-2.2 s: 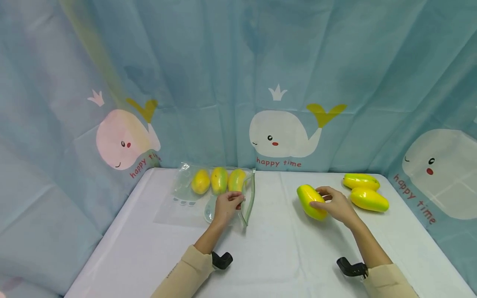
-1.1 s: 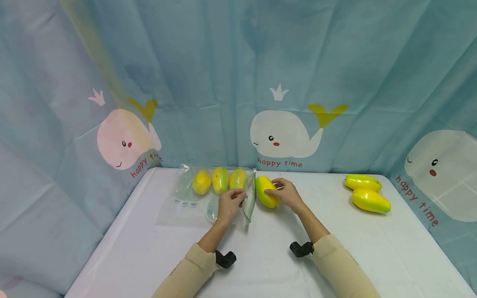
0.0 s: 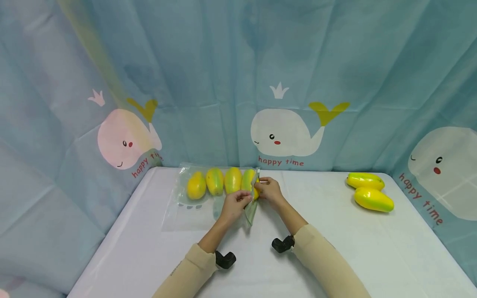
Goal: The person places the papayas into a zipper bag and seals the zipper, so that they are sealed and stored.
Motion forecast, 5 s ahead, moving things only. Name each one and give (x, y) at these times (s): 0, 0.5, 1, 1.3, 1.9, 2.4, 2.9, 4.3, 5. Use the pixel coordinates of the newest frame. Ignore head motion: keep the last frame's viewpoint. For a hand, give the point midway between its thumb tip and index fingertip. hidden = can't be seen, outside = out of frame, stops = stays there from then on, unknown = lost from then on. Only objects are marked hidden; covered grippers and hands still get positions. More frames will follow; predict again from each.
right hand: (252, 183) (251, 184) (262, 179) (273, 177) (291, 174) (313, 173) (336, 179) (372, 200) (371, 201)

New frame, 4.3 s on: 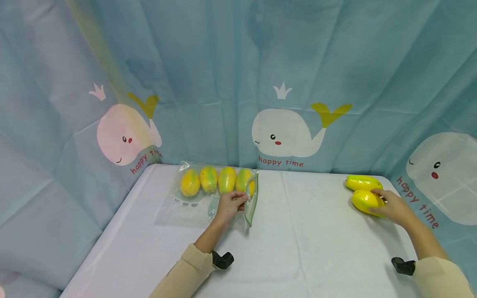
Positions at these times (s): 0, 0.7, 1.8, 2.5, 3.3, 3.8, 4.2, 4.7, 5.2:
yellow-green papaya: (370, 203) (368, 201) (367, 202) (353, 204) (337, 204) (318, 203) (308, 201) (289, 201) (272, 201)
right hand: (370, 202) (370, 203) (367, 204) (351, 204) (334, 202) (316, 200) (306, 197) (286, 198) (268, 199)

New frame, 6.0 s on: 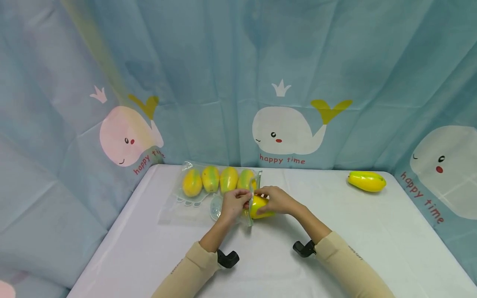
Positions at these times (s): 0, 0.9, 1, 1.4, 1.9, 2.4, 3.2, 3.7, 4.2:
yellow-green papaya: (259, 207) (251, 207) (247, 207) (225, 200) stops
right hand: (250, 206) (249, 207) (247, 207) (243, 208) (260, 192) (279, 179) (310, 169) (326, 167) (344, 168)

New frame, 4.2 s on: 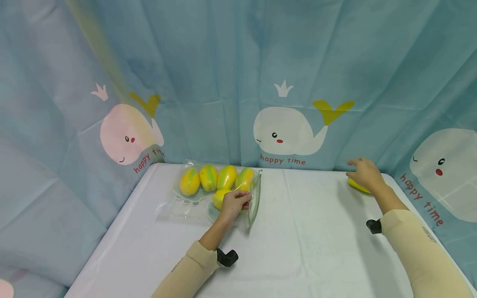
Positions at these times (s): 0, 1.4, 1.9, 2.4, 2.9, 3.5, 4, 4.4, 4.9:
yellow-green papaya: (361, 185) (365, 182) (365, 183) (366, 182) (366, 182) (362, 182) (351, 182) (342, 186) (330, 188)
right hand: (345, 169) (362, 182) (363, 182) (363, 182) (363, 181) (362, 182) (351, 182) (341, 186) (329, 188)

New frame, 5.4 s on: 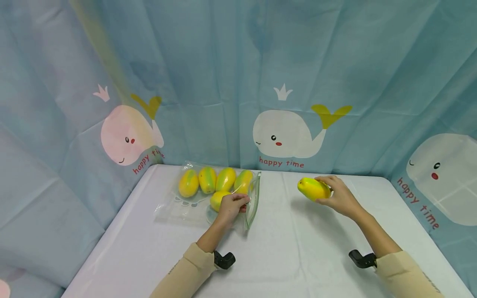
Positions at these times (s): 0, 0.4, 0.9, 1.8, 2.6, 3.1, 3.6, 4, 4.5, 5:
yellow-green papaya: (315, 190) (301, 193) (284, 199) (256, 202) (251, 205) (234, 205) stops
right hand: (313, 191) (299, 195) (280, 202) (253, 206) (255, 204) (244, 208) (252, 206) (257, 202) (261, 193) (259, 182)

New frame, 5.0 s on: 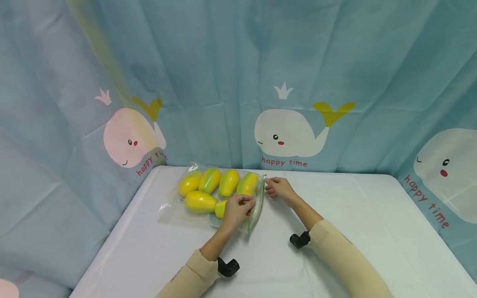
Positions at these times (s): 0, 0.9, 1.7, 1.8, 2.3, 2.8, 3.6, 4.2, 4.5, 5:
left hand: (250, 201) (256, 218) (262, 229) (263, 223) (259, 188) (256, 167) (255, 161) stops
right hand: (262, 182) (259, 179) (261, 177) (261, 177) (260, 175) (259, 172) (258, 168) stops

